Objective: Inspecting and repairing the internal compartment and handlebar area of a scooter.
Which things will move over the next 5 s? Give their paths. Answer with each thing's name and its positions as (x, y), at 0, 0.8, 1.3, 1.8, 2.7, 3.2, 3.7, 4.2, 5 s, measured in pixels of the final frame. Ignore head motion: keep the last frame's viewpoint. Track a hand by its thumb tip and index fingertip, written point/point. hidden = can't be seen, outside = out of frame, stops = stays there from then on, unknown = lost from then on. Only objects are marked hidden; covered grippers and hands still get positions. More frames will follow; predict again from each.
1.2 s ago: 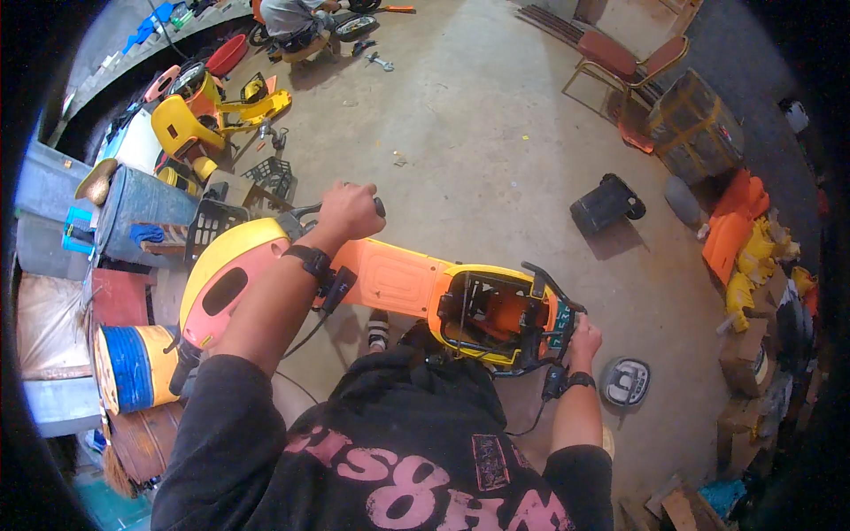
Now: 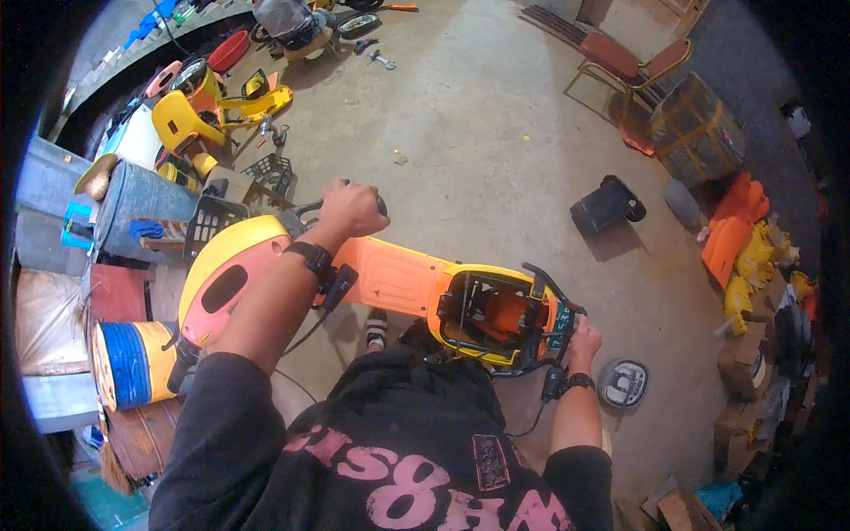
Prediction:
left hand: (376, 216)/(367, 206) (387, 219)/(365, 214) (390, 215)/(373, 198) (396, 223)/(370, 224) (403, 209)/(374, 219) (408, 205)/(371, 221) (410, 192)/(371, 205) (407, 204)/(374, 210) (364, 229)/(356, 228)

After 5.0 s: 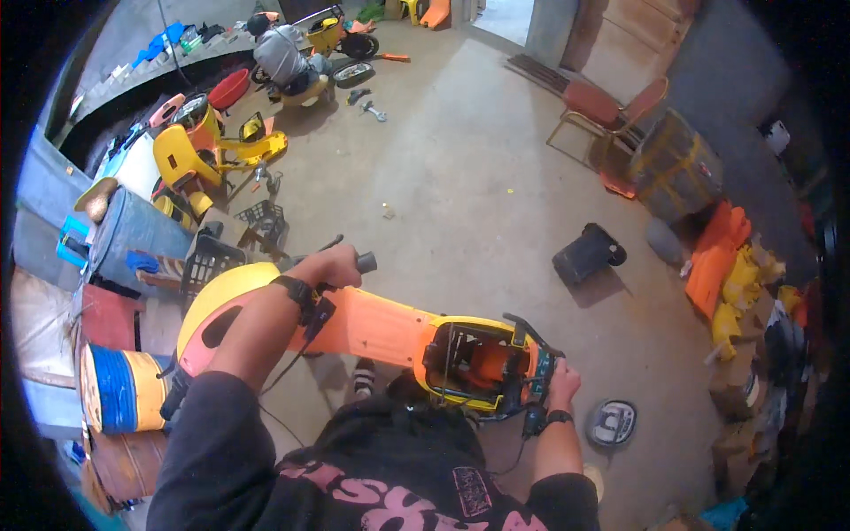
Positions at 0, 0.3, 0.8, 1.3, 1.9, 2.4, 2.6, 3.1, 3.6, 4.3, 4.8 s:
left hand: (352, 282)/(344, 281) (352, 269)/(348, 267) (356, 262)/(355, 257) (361, 254)/(359, 249) (365, 254)/(364, 251) (370, 256)/(369, 252) (368, 256)/(367, 254) (364, 257)/(364, 254) (351, 268)/(350, 237) (358, 283)/(339, 235) (364, 284)/(353, 246)

